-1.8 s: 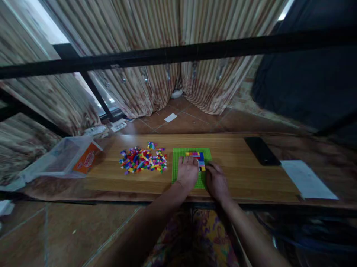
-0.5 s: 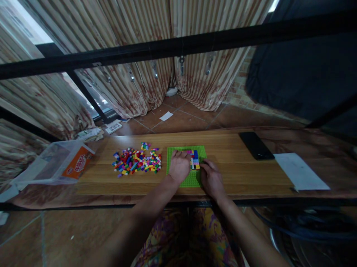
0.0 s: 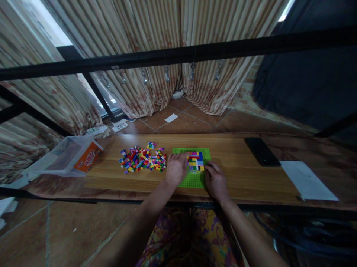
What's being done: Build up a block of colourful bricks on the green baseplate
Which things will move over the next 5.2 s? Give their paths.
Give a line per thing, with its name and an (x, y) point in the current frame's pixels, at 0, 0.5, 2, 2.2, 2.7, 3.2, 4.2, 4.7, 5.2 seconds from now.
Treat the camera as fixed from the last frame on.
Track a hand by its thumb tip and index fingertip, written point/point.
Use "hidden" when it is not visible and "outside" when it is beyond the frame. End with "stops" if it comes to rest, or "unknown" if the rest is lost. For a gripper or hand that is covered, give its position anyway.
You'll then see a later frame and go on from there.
yellow brick: hidden hidden hidden hidden (173, 182) (169, 185) (174, 177) (192, 160) (193, 161)
left hand: (186, 161)/(190, 156) (148, 178)/(151, 175) (152, 168)/(151, 167) (155, 168)/(154, 166) (173, 178)/(175, 181) (169, 186)/(172, 191) (177, 179)/(176, 179) (192, 174)/(191, 163) (196, 173)/(195, 162)
right hand: (207, 171)/(202, 168) (207, 173)/(204, 169) (206, 173)/(203, 170) (207, 173)/(204, 169) (173, 181)/(171, 177) (168, 185)/(169, 188) (176, 179)/(174, 178) (195, 161)/(192, 163) (198, 160)/(198, 161)

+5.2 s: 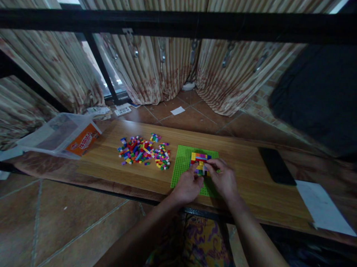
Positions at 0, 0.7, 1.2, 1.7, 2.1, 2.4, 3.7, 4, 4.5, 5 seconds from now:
red brick: hidden hidden hidden hidden hidden hidden (161, 156) (191, 162) (191, 161) (195, 161)
left hand: (202, 178)/(202, 165) (202, 178)/(203, 164) (202, 180)/(199, 164) (151, 174)/(153, 169) (160, 169)/(161, 164) (157, 167)/(158, 164) (166, 158)/(168, 156) (190, 166)/(191, 162) (191, 165)/(191, 160) (196, 163)/(199, 162)
right hand: (207, 164)/(206, 164) (203, 162)/(212, 161) (201, 162)/(210, 159) (230, 172)/(231, 169) (226, 174)/(225, 172) (226, 175)/(225, 173) (225, 173)/(223, 172) stops

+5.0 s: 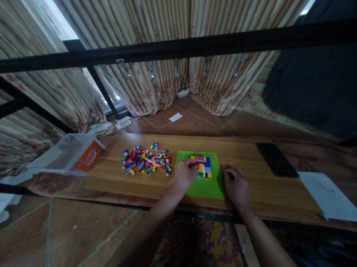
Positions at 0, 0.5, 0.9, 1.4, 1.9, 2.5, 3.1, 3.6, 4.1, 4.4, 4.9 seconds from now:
small orange-yellow brick: hidden hidden hidden hidden hidden hidden hidden hidden hidden (178, 169) (199, 166)
left hand: (196, 166)/(199, 165) (194, 165)/(196, 169) (194, 164)/(195, 169) (194, 163)/(195, 169) (193, 162)/(193, 167) (196, 163)/(188, 159) (196, 165)/(191, 161) (152, 174)/(151, 170) (154, 170)/(156, 169) (177, 171)/(180, 170) (198, 170)/(200, 170)

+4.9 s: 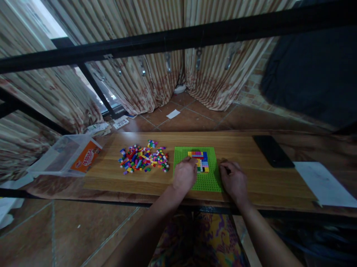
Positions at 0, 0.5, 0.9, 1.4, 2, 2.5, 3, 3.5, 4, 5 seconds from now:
left hand: (195, 166)/(197, 165) (198, 164)/(199, 166) (195, 164)/(197, 166) (197, 169)/(197, 167) (182, 179)/(184, 169) (150, 172)/(153, 168) (152, 169)/(156, 167) (158, 173)/(161, 169) (156, 174)/(159, 173) (158, 168)/(159, 164)

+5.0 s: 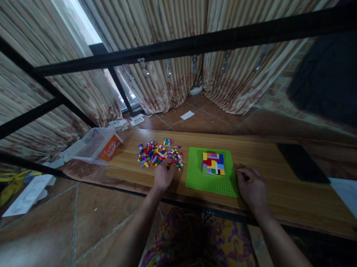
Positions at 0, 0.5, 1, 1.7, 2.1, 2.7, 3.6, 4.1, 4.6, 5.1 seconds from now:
small yellow brick: hidden (174, 173) (211, 170) (216, 169) (216, 164) stops
left hand: (173, 165)/(173, 162) (186, 171)/(185, 172) (212, 172)/(213, 170) (215, 174)/(216, 174) (208, 173)/(208, 163) (210, 175)/(210, 164) (198, 176)/(198, 166) (154, 174)/(155, 169) (151, 157)/(149, 155) (160, 160)/(159, 161)
right hand: (239, 172)/(238, 172) (240, 171)/(238, 171) (223, 175)/(218, 171) (220, 172)/(217, 171) (218, 163)/(217, 166) (217, 163)/(217, 167) (227, 162)/(227, 170) (228, 183)/(230, 182) stops

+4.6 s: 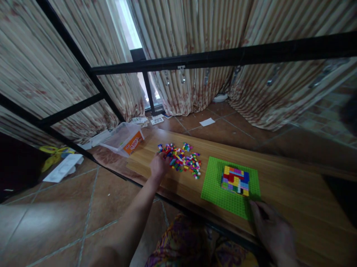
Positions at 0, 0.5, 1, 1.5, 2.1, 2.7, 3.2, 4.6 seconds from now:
blue brick: hidden (177, 161) (221, 188) (226, 176) (228, 174) (229, 175) (228, 176) (225, 179)
left hand: (169, 157)/(168, 156) (179, 163)/(178, 163) (219, 189)/(219, 187) (225, 175)/(225, 173) (225, 175)/(226, 174) (227, 171)/(227, 173) (228, 171)/(226, 171) (156, 174)/(156, 170)
right hand: (253, 206)/(252, 205) (252, 203)/(251, 203) (259, 207)/(255, 205) (255, 207)/(251, 205) (253, 207)/(251, 204) (254, 207)/(250, 204) (254, 207)/(250, 204) (234, 191)/(248, 173)

